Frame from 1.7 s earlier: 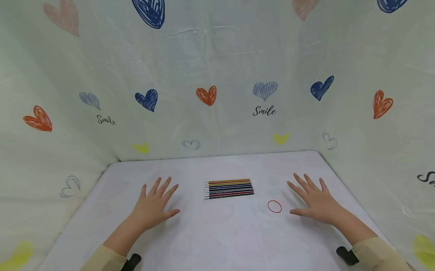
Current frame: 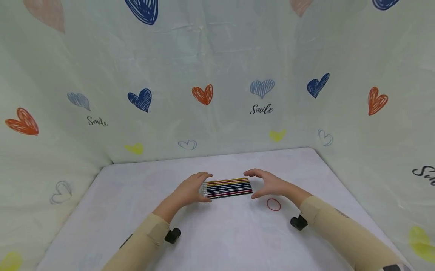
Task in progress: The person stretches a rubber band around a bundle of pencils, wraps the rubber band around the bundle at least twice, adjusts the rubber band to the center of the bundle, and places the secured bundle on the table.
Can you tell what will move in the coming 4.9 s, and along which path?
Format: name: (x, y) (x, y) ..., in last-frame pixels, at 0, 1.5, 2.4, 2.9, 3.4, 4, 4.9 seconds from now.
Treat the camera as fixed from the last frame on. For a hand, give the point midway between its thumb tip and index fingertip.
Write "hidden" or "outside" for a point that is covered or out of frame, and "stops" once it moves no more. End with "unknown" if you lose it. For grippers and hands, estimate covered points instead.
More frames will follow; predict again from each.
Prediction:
bundle of colored pencils: (228, 188) (227, 190) (227, 194) (227, 194) (227, 196) stops
left hand: (209, 189) (216, 193) (215, 199) (215, 200) (214, 202) (214, 206) (214, 211)
right hand: (246, 186) (234, 191) (235, 194) (237, 196) (238, 200) (239, 203) (238, 204)

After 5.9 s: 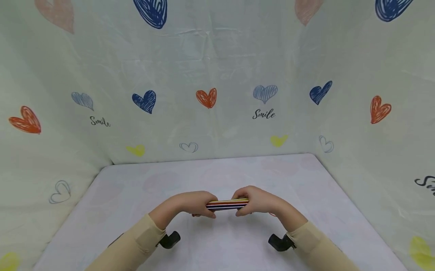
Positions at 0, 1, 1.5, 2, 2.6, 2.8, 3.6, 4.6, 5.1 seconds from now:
bundle of colored pencils: (226, 205) (224, 201) (223, 202) (225, 202) (226, 205) (226, 205) (228, 205) (213, 206) (210, 207)
left hand: (212, 218) (207, 216) (211, 216) (210, 217) (212, 218) (212, 217) (216, 217) (202, 219) (200, 220)
right hand: (232, 213) (229, 193) (229, 196) (231, 196) (232, 193) (232, 194) (233, 196) (263, 200) (273, 212)

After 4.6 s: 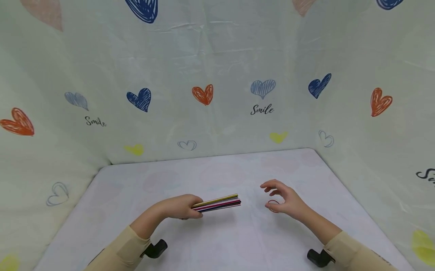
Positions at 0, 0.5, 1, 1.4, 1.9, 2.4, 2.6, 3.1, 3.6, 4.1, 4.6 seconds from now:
bundle of colored pencils: (211, 205) (209, 206) (210, 207) (211, 208) (211, 208) (212, 207) (212, 206) (213, 206) (216, 204) (221, 201) (223, 200)
red rubber band: (273, 205) (273, 205) (274, 205) (273, 206) (270, 203) (267, 198) (264, 197) (258, 195) (250, 194) (244, 195) (241, 196)
left hand: (201, 217) (198, 219) (200, 221) (201, 222) (200, 222) (201, 221) (201, 220) (203, 219) (205, 217) (210, 214) (211, 213)
right hand: (262, 198) (273, 209) (275, 214) (276, 215) (274, 210) (270, 205) (266, 202) (254, 198) (246, 199) (237, 200) (235, 200)

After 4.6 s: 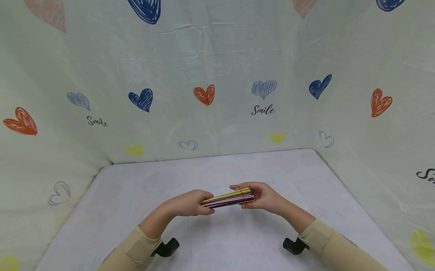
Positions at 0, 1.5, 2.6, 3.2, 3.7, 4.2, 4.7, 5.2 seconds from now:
bundle of colored pencils: (224, 199) (216, 180) (217, 168) (218, 174) (219, 187) (219, 196) stops
red rubber band: (243, 195) (236, 185) (233, 166) (236, 167) (240, 178) (240, 189) (238, 198) (238, 194)
left hand: (212, 213) (208, 195) (211, 186) (212, 190) (209, 203) (204, 209) stops
right hand: (236, 200) (242, 203) (242, 169) (243, 166) (241, 176) (238, 188) (238, 200) (238, 197)

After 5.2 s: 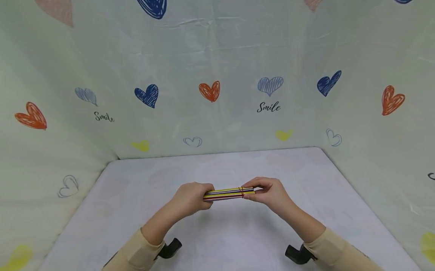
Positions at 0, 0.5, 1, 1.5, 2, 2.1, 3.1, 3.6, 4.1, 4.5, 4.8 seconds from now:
bundle of colored pencils: (222, 194) (222, 187) (225, 187) (226, 188) (229, 189) (228, 188) (232, 189) stops
left hand: (208, 203) (206, 194) (209, 194) (211, 193) (214, 195) (213, 194) (218, 194) (218, 194) stops

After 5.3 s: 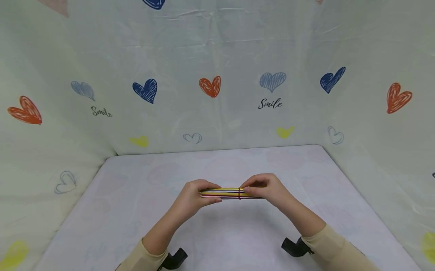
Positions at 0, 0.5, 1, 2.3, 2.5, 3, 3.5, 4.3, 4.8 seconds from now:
bundle of colored pencils: (232, 193) (231, 193) (231, 195) (231, 191) (231, 192) (227, 185) (225, 178) (225, 180) (227, 182)
red rubber band: (239, 193) (239, 193) (234, 195) (232, 191) (232, 192) (226, 185) (225, 178) (224, 180) (227, 182)
left hand: (219, 197) (219, 197) (220, 198) (220, 194) (220, 195) (212, 190) (211, 182) stops
right hand: (241, 192) (238, 195) (232, 196) (230, 195) (231, 196) (237, 189) (234, 181) (239, 184) (243, 183)

